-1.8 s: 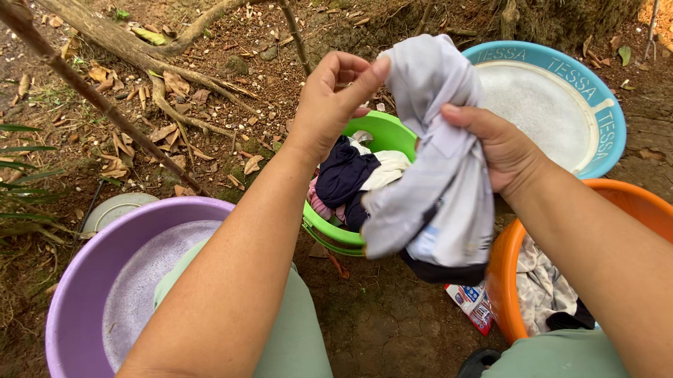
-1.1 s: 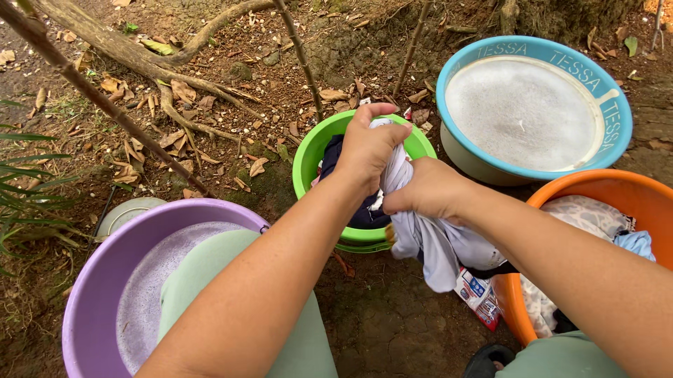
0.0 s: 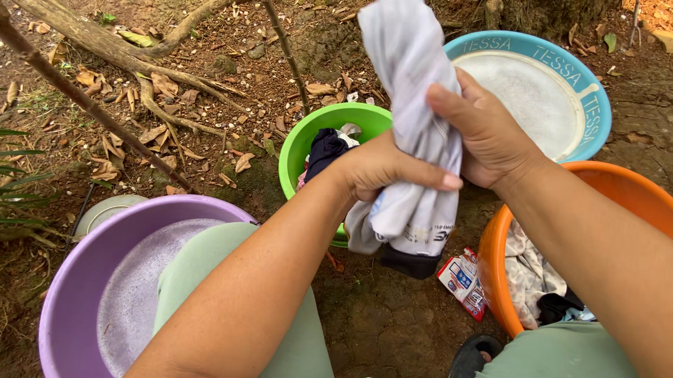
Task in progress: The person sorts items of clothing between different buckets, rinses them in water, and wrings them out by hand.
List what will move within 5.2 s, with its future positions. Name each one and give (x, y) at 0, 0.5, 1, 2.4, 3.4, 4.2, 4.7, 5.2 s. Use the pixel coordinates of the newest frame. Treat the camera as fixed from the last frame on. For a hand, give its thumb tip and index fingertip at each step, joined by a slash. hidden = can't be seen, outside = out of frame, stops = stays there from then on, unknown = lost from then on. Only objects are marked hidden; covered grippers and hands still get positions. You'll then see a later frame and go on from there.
light lavender shirt with black trim: (419, 142) (362, 98) (343, 114) (442, 165) (433, 144) (576, 205) (602, 223) (554, 233)
left hand: (451, 183)/(456, 139) (417, 107)/(398, 92) (426, 93)/(414, 96) (430, 223)/(416, 215) (475, 136)/(461, 147) (610, 159)/(580, 197) (620, 181)/(572, 193) (574, 182)/(532, 190)
right hand: (425, 97)/(420, 77) (374, 185)/(367, 167) (429, 113)/(379, 125) (359, 253)/(355, 246) (448, 213)/(504, 178) (564, 221)/(591, 211) (593, 204)/(630, 206) (568, 201)/(604, 208)

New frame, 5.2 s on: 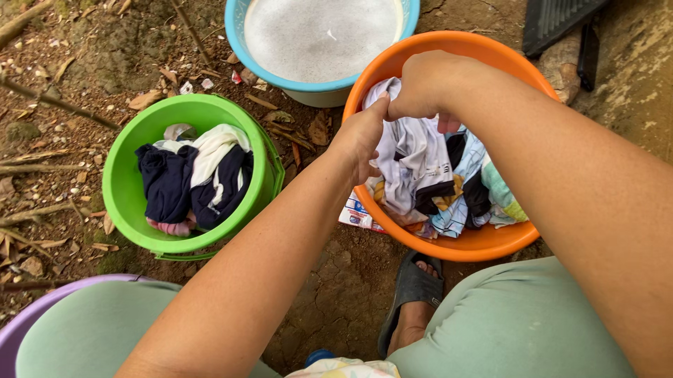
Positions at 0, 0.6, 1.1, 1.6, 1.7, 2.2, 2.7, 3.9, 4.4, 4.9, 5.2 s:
navy, cream and blue striped garment: (221, 173) (221, 173) (221, 173) (221, 173) (217, 178) (219, 185) (204, 148) (132, 122) (137, 114) (99, 101) (109, 124)
left hand: (388, 93)/(374, 113) (273, 113)/(264, 124) (183, 169)/(175, 169) (151, 202)/(154, 197) (145, 199)/(152, 194) (160, 201)/(163, 193) (213, 216)/(145, 142) (130, 174)/(116, 145) (178, 206)/(59, 125) (95, 125)/(94, 127) outside/(54, 92)
right hand: (388, 118)/(428, 104) (304, 142)/(324, 120) (209, 203)/(196, 180) (217, 227)/(185, 237) (207, 244)/(190, 253) (219, 220)/(201, 224) (184, 137)/(169, 113) (163, 58)/(156, 43) (80, 62)/(53, 20) (44, 46)/(51, 8) (134, 207)/(132, 73)

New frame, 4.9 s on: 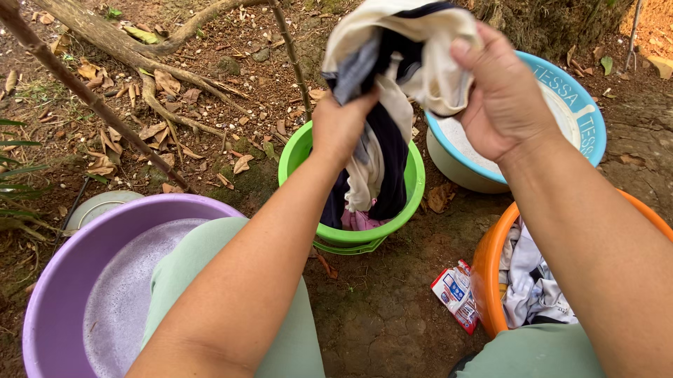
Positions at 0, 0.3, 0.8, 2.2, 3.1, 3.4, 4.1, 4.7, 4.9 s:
navy, cream and blue striped garment: (384, 79) (378, 96) (378, 97) (395, 108) (415, 139) (412, 172) (378, 156) (415, 142) (404, 144)
left hand: (374, 93)/(356, 91) (354, 53)/(382, 60) (323, 50)/(377, 53) (380, 87)/(372, 49) (355, 45)/(351, 49) (363, 79)/(393, 65) (367, 54)/(323, 61) (367, 62)/(379, 40) (401, 79)/(376, 51)
right hand: (463, 43)/(463, 21) (386, 164)/(427, 75) (378, 146)/(449, 28) (425, 140)/(426, 47) (449, 105)/(424, 106) (428, 144)/(399, 137) (400, 125)/(373, 122) (449, 126)/(407, 122) (413, 151)/(391, 141)

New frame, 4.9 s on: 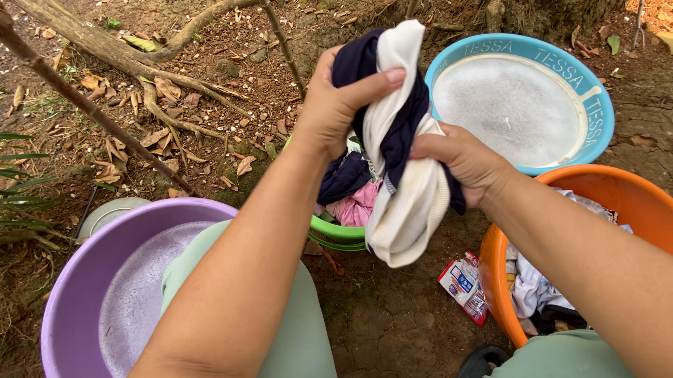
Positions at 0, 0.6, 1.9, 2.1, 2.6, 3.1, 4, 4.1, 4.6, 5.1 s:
navy, cream and blue striped garment: (400, 142) (395, 97) (421, 173) (443, 184) (565, 220) (644, 269) (634, 271) stops
left hand: (394, 76)/(368, 47) (428, 65)/(340, 23) (419, 124)/(442, 146) (448, 141)/(463, 169) (546, 168)/(555, 203) (628, 221)/(626, 243) (588, 197)/(570, 203) (570, 191)/(561, 199) (446, 152)/(434, 158) (350, 140)/(339, 144)
right hand: (410, 149)/(388, 139) (435, 107)/(375, 134) (420, 178)/(423, 155) (444, 186)/(447, 158) (555, 232)/(547, 184) (651, 275)/(632, 220) (611, 234)/(607, 204) (590, 228)/(591, 201) (480, 195)/(476, 164) (375, 176)/(365, 154)

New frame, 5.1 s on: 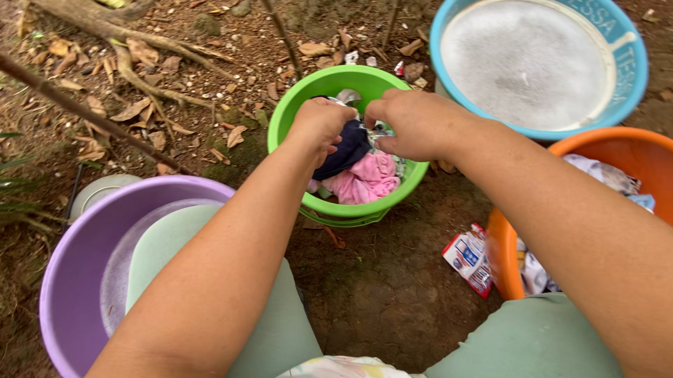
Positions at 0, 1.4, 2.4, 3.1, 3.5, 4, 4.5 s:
dark navy garment: (345, 147) (382, 127) (424, 151) (390, 152) (441, 135) (437, 153) (434, 162)
left hand: (355, 111)/(344, 117) (370, 114)/(363, 79) (393, 115)/(401, 88) (393, 185)/(385, 168) (392, 156)/(439, 97) (399, 139)/(415, 117) (435, 184)/(427, 162)
right hand: (382, 149)/(371, 126) (395, 99)/(389, 85) (393, 140)/(389, 144) (408, 148)/(407, 136) (421, 143)/(419, 129) (417, 189)/(403, 161) (448, 181)/(449, 157)

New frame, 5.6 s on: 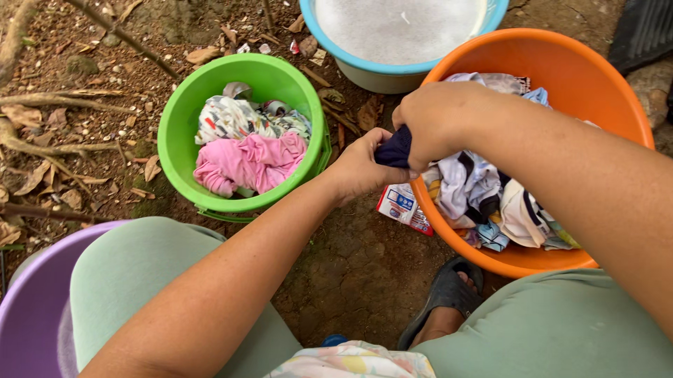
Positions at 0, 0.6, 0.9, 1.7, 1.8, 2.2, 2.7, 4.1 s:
dark navy garment: (397, 149) (521, 71) (525, 106) stops
pink garment: (249, 162) (249, 162) (249, 162) (249, 162) (249, 162) (249, 162) (249, 162) (262, 128)
left hand: (414, 179)/(401, 148) (530, 99)/(511, 83) (524, 85)/(493, 62) (368, 117)/(357, 105) (335, 125)/(326, 112) (233, 149)/(225, 140) (221, 159)/(217, 155) (224, 148)/(197, 109)
right hand: (424, 175)/(416, 142) (538, 103)/(555, 68) (529, 78)/(541, 52) (376, 124)/(383, 92) (344, 130)/(350, 97) (267, 156)/(264, 128) (240, 183)/(240, 158) (262, 105)/(261, 82)

